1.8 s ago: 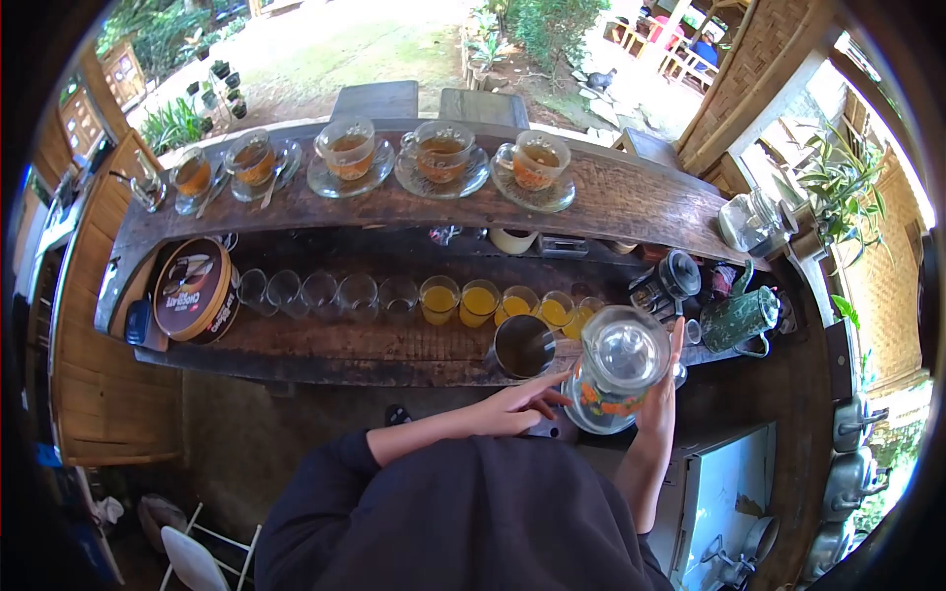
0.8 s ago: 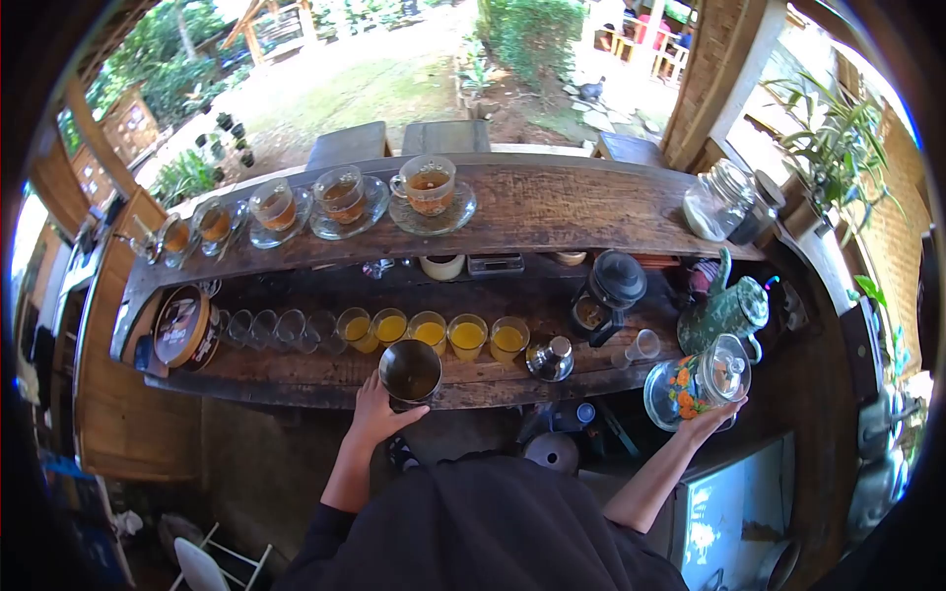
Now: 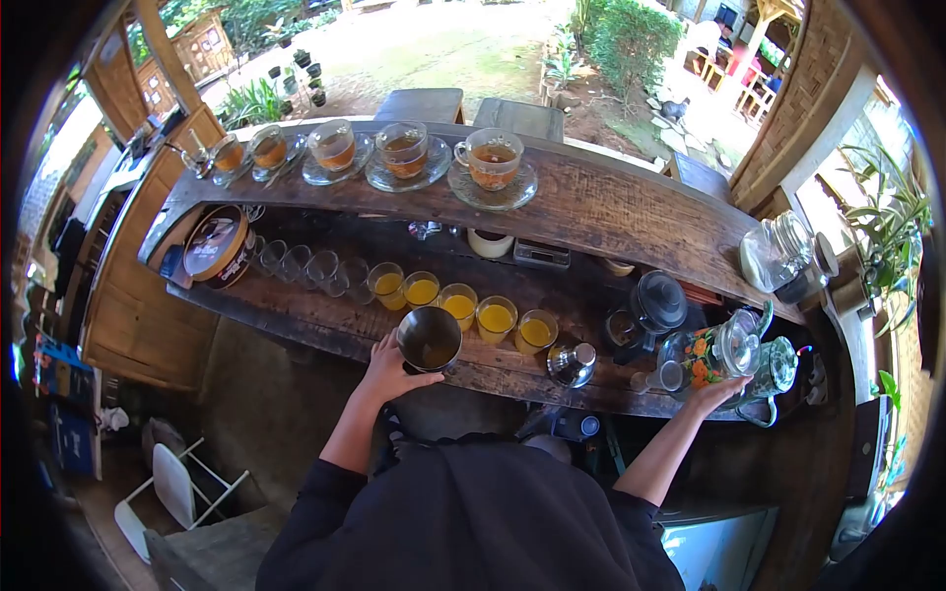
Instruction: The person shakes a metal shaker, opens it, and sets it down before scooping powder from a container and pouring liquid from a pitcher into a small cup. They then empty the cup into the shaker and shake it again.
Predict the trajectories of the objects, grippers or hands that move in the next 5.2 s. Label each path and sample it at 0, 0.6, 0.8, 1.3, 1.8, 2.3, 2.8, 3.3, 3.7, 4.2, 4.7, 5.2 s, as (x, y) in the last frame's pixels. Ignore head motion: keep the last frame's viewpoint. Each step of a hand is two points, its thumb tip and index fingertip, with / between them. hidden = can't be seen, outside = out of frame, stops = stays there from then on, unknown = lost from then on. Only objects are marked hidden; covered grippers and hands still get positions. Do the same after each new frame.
steel cocktail shaker body: (427, 341) (443, 340) (444, 340) (450, 337) (443, 342) (422, 346) (429, 348) (423, 352) (419, 368) (502, 386) (516, 390) (419, 373)
domed steel shaker lid: (572, 363) (572, 363) (572, 363) (589, 365) (421, 333) (425, 331) (433, 334) (453, 324) (494, 314) (573, 325) (586, 325) (481, 301)
left hand: (436, 380)/(427, 341) (435, 380)/(422, 338) (435, 379)/(421, 340) (432, 382)/(418, 341) (429, 380)/(417, 338) (428, 379)/(417, 335) (440, 380)/(427, 329) (426, 386)/(418, 336) (397, 433)/(408, 331) (488, 451)/(487, 359) (510, 455)/(503, 360) (415, 437)/(399, 334)
right hand: (752, 382)/(749, 369) (697, 415)/(711, 404) (577, 377)/(608, 353) (560, 373)/(612, 356) (396, 367)/(412, 315) (391, 354)/(412, 309) (398, 349)/(420, 320) (405, 346)/(464, 296) (423, 351)/(520, 263) (524, 363)/(598, 283) (542, 362)/(607, 286) (410, 350)/(494, 255)

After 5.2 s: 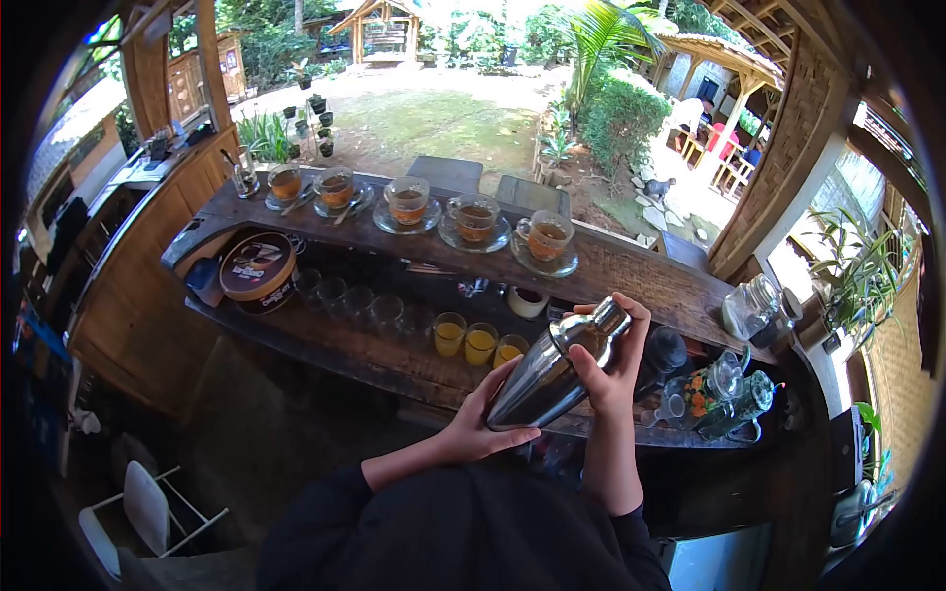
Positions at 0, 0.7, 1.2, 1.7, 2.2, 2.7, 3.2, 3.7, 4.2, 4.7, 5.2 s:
steel cocktail shaker body: (537, 386) (438, 372) (435, 355) (612, 365) (638, 373) (686, 399) (742, 393) (809, 395) (798, 373) (804, 405) (784, 460)
domed steel shaker lid: (594, 329) (511, 373) (512, 375) (685, 443) (706, 417) (744, 461) (757, 493) (808, 505) (843, 449) (834, 501) (737, 584)
left hand: (536, 433)/(521, 357) (421, 391)/(421, 331) (405, 339)/(427, 322) (581, 315)/(589, 290) (598, 324)/(600, 326) (650, 337)/(650, 338) (718, 326)/(734, 323) (800, 330)/(803, 322) (777, 310)/(784, 328) (781, 314)/(792, 337) (798, 328)/(804, 352)
right hand: (570, 354)/(616, 298) (475, 405)/(567, 350) (448, 418)/(567, 369) (595, 458)/(724, 426) (642, 440)/(741, 393) (673, 470)/(772, 455) (705, 474)/(808, 471) (779, 478)/(847, 485) (801, 449)/(857, 472) (805, 467)/(863, 471) (716, 515)/(806, 562)

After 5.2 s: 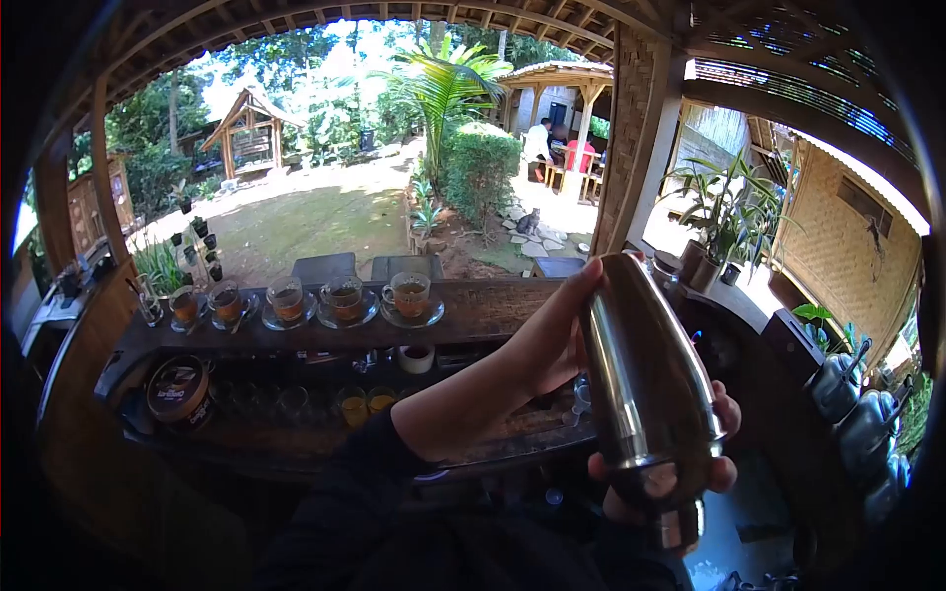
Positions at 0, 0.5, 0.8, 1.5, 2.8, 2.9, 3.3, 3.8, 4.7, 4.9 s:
steel cocktail shaker body: (641, 362) (613, 333) (571, 366) (317, 345) (219, 316) (214, 325) (301, 340) (310, 357) (328, 351) (336, 350)
domed steel shaker lid: (667, 488) (693, 382) (621, 462) (321, 356) (204, 309) (209, 398) (314, 271) (330, 292) (346, 291) (353, 286)
left hand: (589, 253)/(630, 274) (570, 298)/(594, 309) (526, 296)/(563, 299) (315, 318)/(346, 305) (243, 319)/(255, 302) (205, 301)/(236, 285) (273, 353)/(306, 348) (280, 366)/(317, 364) (305, 355)/(339, 356) (310, 358)/(349, 356)
right hand: (596, 438)/(739, 431) (622, 397)/(725, 366) (593, 464)/(660, 399) (323, 390)/(312, 336) (218, 347)/(183, 302) (223, 421)/(190, 438) (296, 301)/(335, 239) (346, 274)/(338, 259) (352, 256)/(347, 261) (343, 267)/(352, 257)

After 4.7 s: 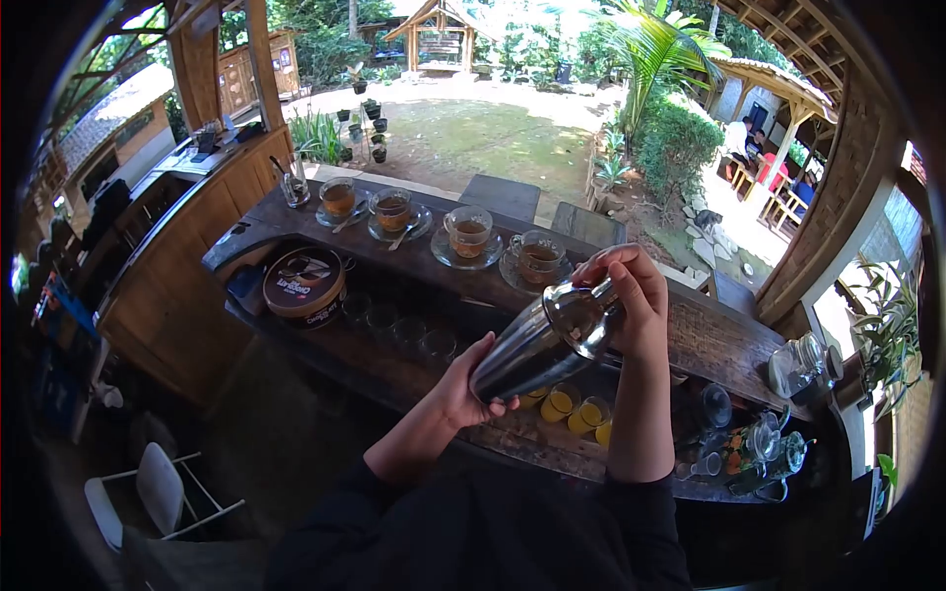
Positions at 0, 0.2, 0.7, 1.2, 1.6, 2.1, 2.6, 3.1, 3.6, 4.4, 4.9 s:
steel cocktail shaker body: (523, 355) (532, 355) (529, 359) (521, 352) (509, 328) (465, 375) (439, 337) (472, 302) (488, 394) (495, 363) (491, 413)
domed steel shaker lid: (585, 307) (593, 300) (580, 302) (581, 306) (598, 331) (409, 542) (358, 496) (486, 358) (408, 546) (434, 477) (457, 569)
left hand: (484, 332)/(525, 348) (489, 336)/(536, 353) (494, 355)/(512, 352) (486, 345)/(503, 343) (472, 295)/(520, 294) (451, 260)/(515, 279) (424, 266)/(482, 282) (431, 296)/(470, 289) (468, 318)/(539, 326) (474, 301)/(528, 288) (461, 306)/(515, 310)
right hand: (611, 266)/(600, 267) (592, 273)/(602, 258) (573, 286)/(588, 263) (585, 291)/(596, 270) (523, 386)/(633, 286) (439, 515)/outside (419, 498)/(360, 562) (473, 398)/(474, 349) (442, 558)/outside (470, 480)/(431, 555) (481, 571)/outside

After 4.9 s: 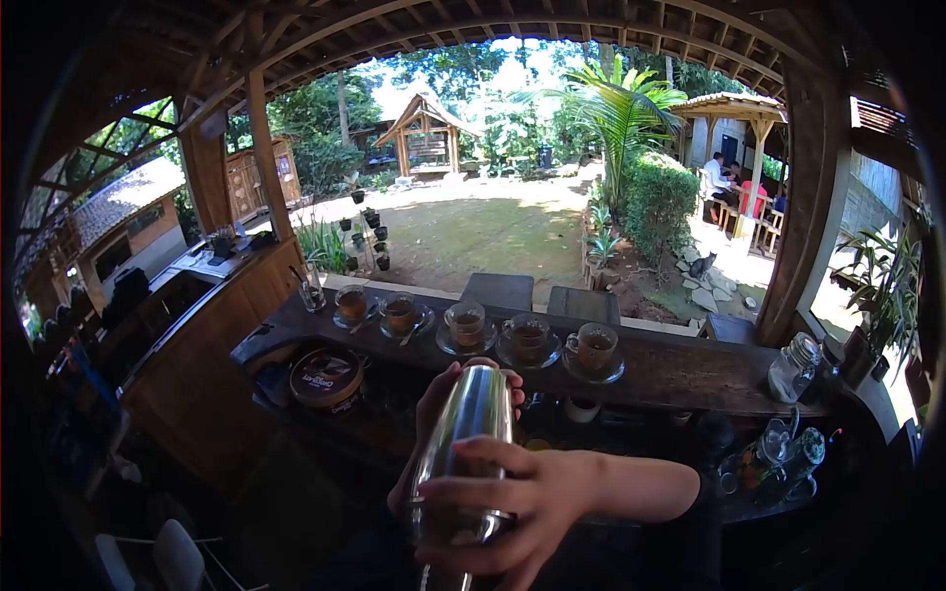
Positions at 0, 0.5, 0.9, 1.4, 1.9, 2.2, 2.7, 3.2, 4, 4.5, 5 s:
steel cocktail shaker body: (470, 424) (457, 389) (447, 411) (438, 359) (442, 374) (433, 385) (451, 396) (408, 393) (453, 411) (525, 409) (545, 444)
domed steel shaker lid: (451, 535) (444, 461) (418, 510) (453, 371) (449, 390) (431, 403) (448, 381) (391, 414) (454, 409) (544, 420) (545, 520)
left hand: (449, 364)/(488, 363) (448, 362)/(482, 355) (432, 355)/(496, 368) (430, 366)/(476, 360) (429, 361)/(456, 347) (447, 370)/(479, 359) (449, 398)/(481, 390) (430, 370)/(461, 363) (453, 404)/(482, 398) (502, 404)/(541, 392) (521, 408)/(564, 405)
right hand: (475, 550)/outside (462, 482)/(438, 493) (439, 513)/(417, 567) (442, 414)/(447, 350) (435, 440)/(451, 382) (435, 445)/(422, 414) (436, 426)/(452, 365) (392, 446)/(373, 419) (435, 458)/(464, 400) (517, 465)/(579, 411) (548, 543)/(574, 571)

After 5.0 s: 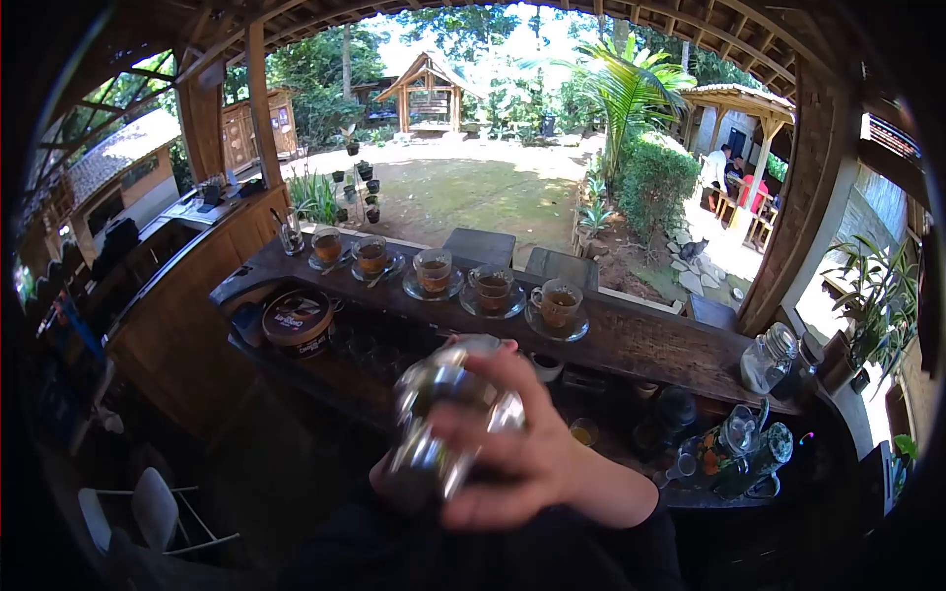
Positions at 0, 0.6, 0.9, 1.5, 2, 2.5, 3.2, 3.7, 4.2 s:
steel cocktail shaker body: (463, 375) (448, 346) (415, 389) (405, 335) (374, 339) (325, 342) (350, 333) (318, 344) (328, 355)
domed steel shaker lid: (436, 445) (454, 360) (396, 496) (394, 318) (353, 348) (283, 413) (337, 311) (297, 352) (284, 433)
left hand: (456, 343)/(500, 345) (439, 332)/(472, 323) (405, 332)/(437, 331) (400, 322)/(435, 313) (392, 311)/(419, 310) (344, 303)/(371, 307) (356, 326)/(380, 319) (332, 320)/(353, 317) (337, 321)/(365, 316)
right hand: (449, 478)/(443, 501) (451, 426)/(462, 373) (417, 501)/(397, 526) (389, 389)/(390, 339) (355, 387)/(347, 354) (307, 432)/(275, 437) (335, 381)/(325, 323) (304, 396)/(291, 369) (311, 466)/(273, 442)

